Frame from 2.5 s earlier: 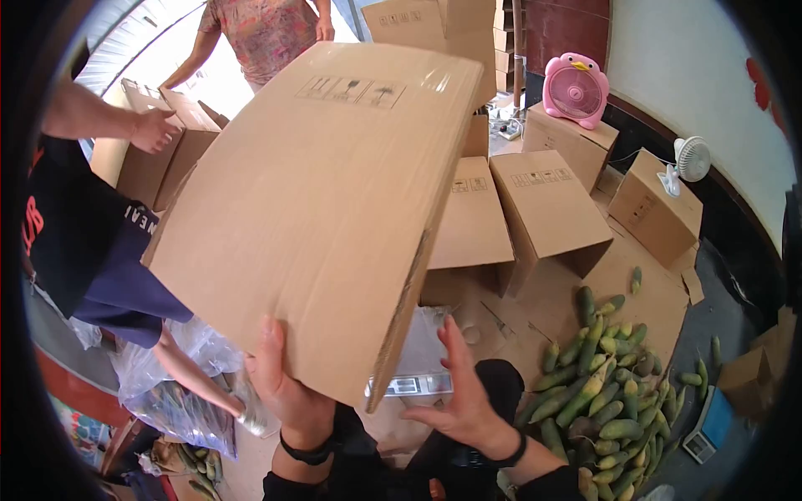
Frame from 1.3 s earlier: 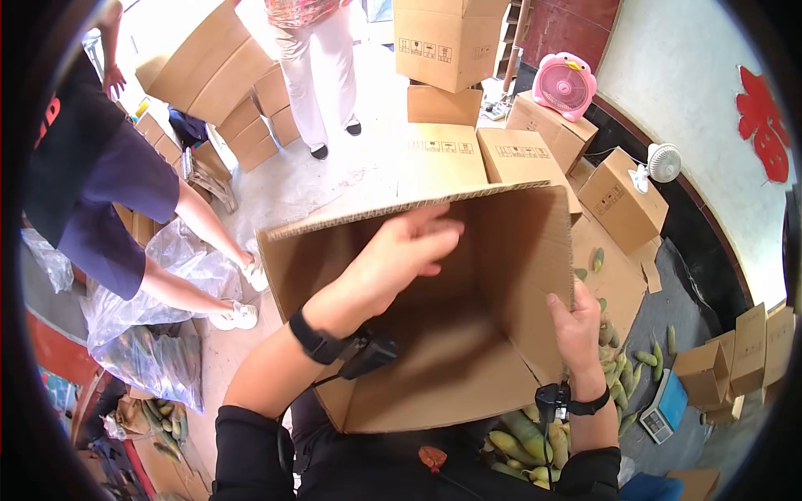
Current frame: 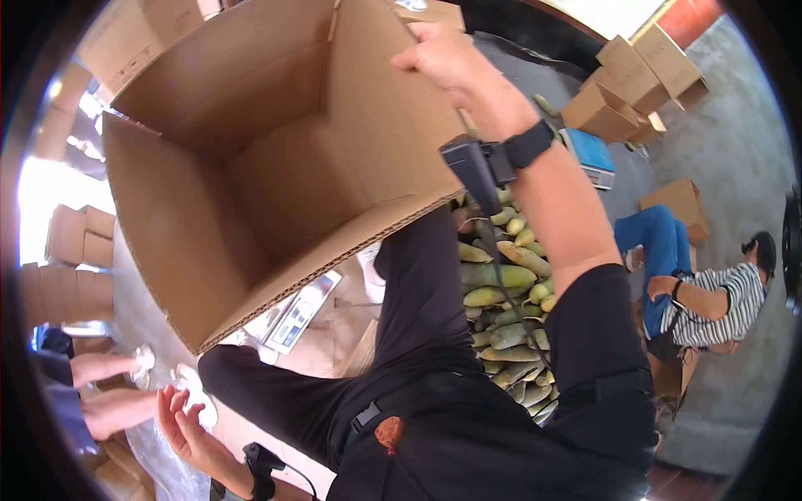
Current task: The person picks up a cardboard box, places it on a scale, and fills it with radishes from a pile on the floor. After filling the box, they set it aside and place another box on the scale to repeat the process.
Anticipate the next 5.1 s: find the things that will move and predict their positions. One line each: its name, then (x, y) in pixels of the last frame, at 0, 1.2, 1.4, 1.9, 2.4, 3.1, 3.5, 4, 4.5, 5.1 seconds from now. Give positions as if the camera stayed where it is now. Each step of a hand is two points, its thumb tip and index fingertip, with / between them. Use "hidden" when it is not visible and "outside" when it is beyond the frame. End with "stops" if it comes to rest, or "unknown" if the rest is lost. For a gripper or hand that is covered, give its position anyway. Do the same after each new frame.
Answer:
open cardboard box: (282, 169) (229, 231) (211, 247) (215, 260) (214, 264) (226, 271) stops
left hand: (173, 410)/(160, 389) (189, 388)/(145, 371) (179, 379)/(165, 376) (183, 365)/(177, 362) (196, 366)/(177, 355) (242, 398)/(231, 388) (348, 486)/(350, 489) (367, 492)/(367, 490) (345, 493)/(347, 490) (329, 471)/(333, 470)
right hand: (400, 58)/(398, 54) (263, 103)/(253, 95) (245, 133)/(240, 129) (232, 166)/(222, 161) (224, 182)/(230, 163) (436, 262)/(432, 261) (475, 366)/(472, 368) (489, 372)/(490, 371) (482, 340)/(482, 348) (482, 342)/(482, 344)

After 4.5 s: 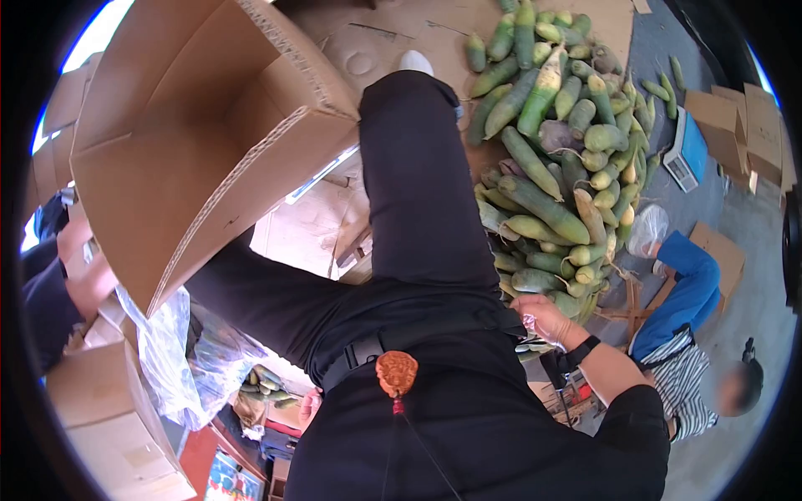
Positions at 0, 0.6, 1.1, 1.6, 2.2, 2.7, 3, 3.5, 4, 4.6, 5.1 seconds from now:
left hand: (316, 394)/(319, 390) (309, 388)/(312, 386) (320, 391)/(315, 387) (324, 393)/(333, 395) (343, 410)/(340, 407) (330, 396)/(329, 395) (329, 394)/(328, 392) (331, 386)/(332, 387) (297, 361)/(296, 357) (310, 337)/(307, 337) (283, 300)/(282, 289)
right hand: (515, 308)/(510, 316) (511, 299)/(510, 301) (508, 331)/(502, 326) (532, 336)/(525, 330) (542, 347)/(539, 332) (540, 334)/(537, 318) (527, 339)/(526, 325) (498, 340)/(505, 326) (508, 290)/(504, 286) (472, 268)/(479, 264) (548, 183)/(552, 177)

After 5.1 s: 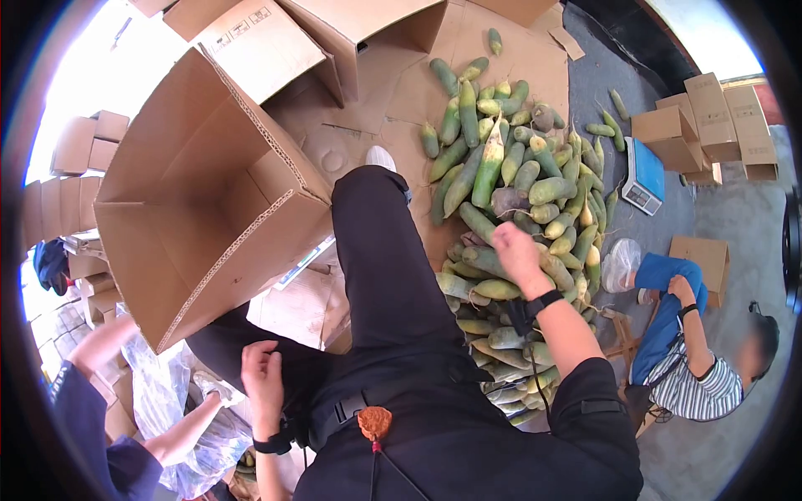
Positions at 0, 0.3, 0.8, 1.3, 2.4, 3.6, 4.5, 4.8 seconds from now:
open cardboard box: (211, 200) (211, 200) (211, 200) (199, 197) (199, 219) (210, 246) (210, 258) (209, 254)
cardboard box with printed symbols: (261, 50) (261, 50) (261, 50) (261, 50) (261, 50) (261, 50) (200, 64) (200, 38)
green radish with thin root: hidden hidden (544, 220) (433, 144) (377, 39) (415, 132) (406, 165) (406, 165)
left hand: (274, 356)/(273, 345) (187, 368)/(182, 357) (122, 296)/(112, 286) (124, 287)/(124, 276) (128, 304)/(128, 293) (133, 313)/(132, 302) (140, 325)/(137, 313) (138, 323)/(135, 311)
right hand: (494, 240)/(497, 234) (514, 217)/(519, 208) (567, 213)/(565, 222) (516, 132)/(504, 147) outside/(393, 20) (422, 133)/(429, 133) (266, 4)/(276, 7) (265, 6)/outside

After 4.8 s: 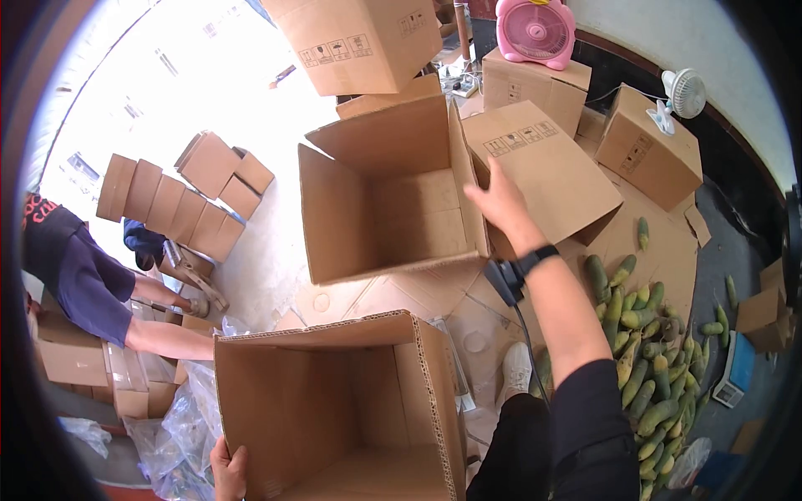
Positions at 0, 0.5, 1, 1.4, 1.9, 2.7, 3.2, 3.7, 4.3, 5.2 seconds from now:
open cardboard box: (338, 413) (340, 411) (339, 407) (346, 403) (360, 375) (363, 365) stops
cardboard box with printed symbols: (391, 190) (389, 178) (397, 181) (457, 278) stops
left hand: (244, 449)/(243, 434) (244, 444)/(242, 429) (243, 438)/(240, 423) (244, 436)/(247, 425) (247, 413)/(251, 401) (257, 476)/(240, 446) (289, 486)/(287, 455) unknown
right hand: (471, 185)/(493, 159) (457, 190)/(450, 160) (458, 170)/(455, 172) (467, 274)/(463, 264) (470, 412)/(460, 347) (578, 436)/(575, 438) (555, 416)/(555, 418) (560, 420)/(557, 425) (579, 464)/(575, 472) (633, 469)/(639, 460)

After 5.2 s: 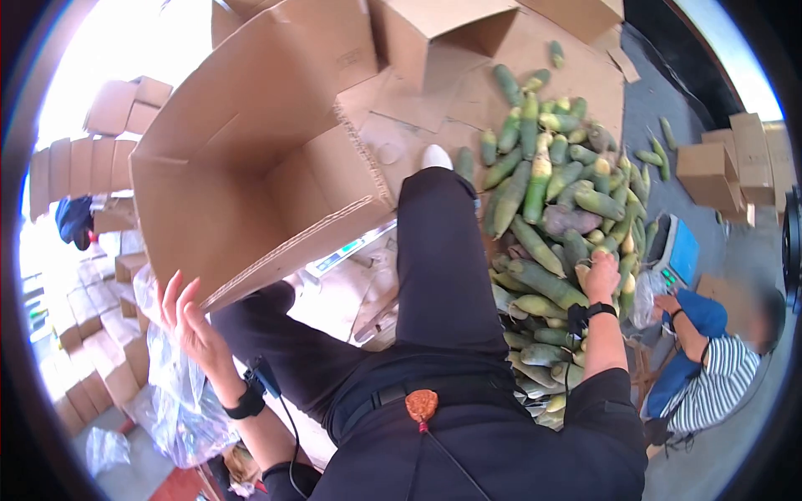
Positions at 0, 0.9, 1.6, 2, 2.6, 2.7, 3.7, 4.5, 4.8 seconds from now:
short green and yellow radish: hidden hidden (594, 210) (585, 127) (154, 145) (220, 178) hidden hidden hidden
left hand: (188, 301)/(194, 282) (232, 296)/(203, 263) (218, 279)/(200, 276) (209, 274)/(191, 275) (216, 281)/(197, 282) (216, 282)/(196, 284) (223, 284)/(211, 276) (155, 263)/(141, 253) (158, 263)/(144, 252)
right hand: (590, 267)/(594, 258) (592, 259)/(593, 260) (633, 203)/(626, 208) (664, 118)/(650, 118) (128, 25)/(138, 43) (226, 117)/(224, 124) (574, 206)/(591, 208) (587, 241)/(588, 242) (617, 237)/(618, 232)

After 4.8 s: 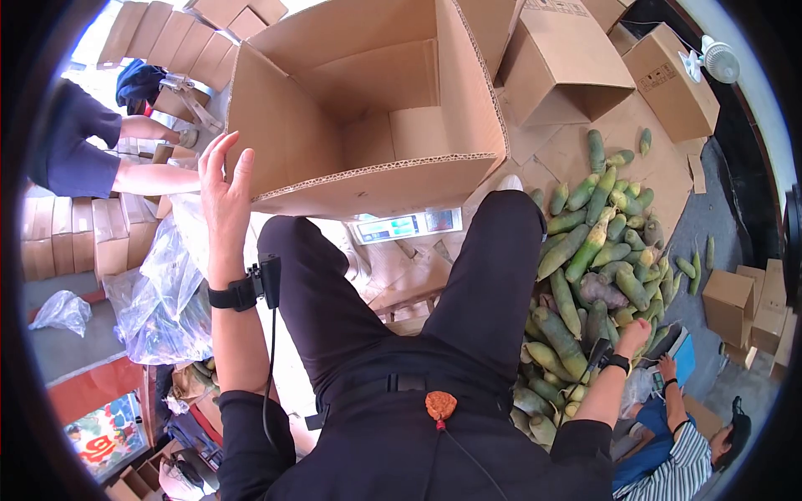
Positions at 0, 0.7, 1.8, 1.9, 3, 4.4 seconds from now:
plump green and yellow radish: (623, 318) (677, 168) hidden hidden hidden hidden
long green radish: (564, 303) (564, 303) (564, 303) (564, 303) (564, 303) (433, 74)
left hand: (249, 150)/(236, 133) (250, 153)/(242, 142) (251, 155)/(246, 144) (251, 156)/(248, 145) (254, 156)/(249, 146) (249, 159)/(238, 136)
right hand: (637, 322)/(640, 319) (754, 186)/(755, 169) (427, 72)/(411, 68) (468, 60)/(449, 53) (573, 333)/(580, 335) (487, 72)/(510, 92)

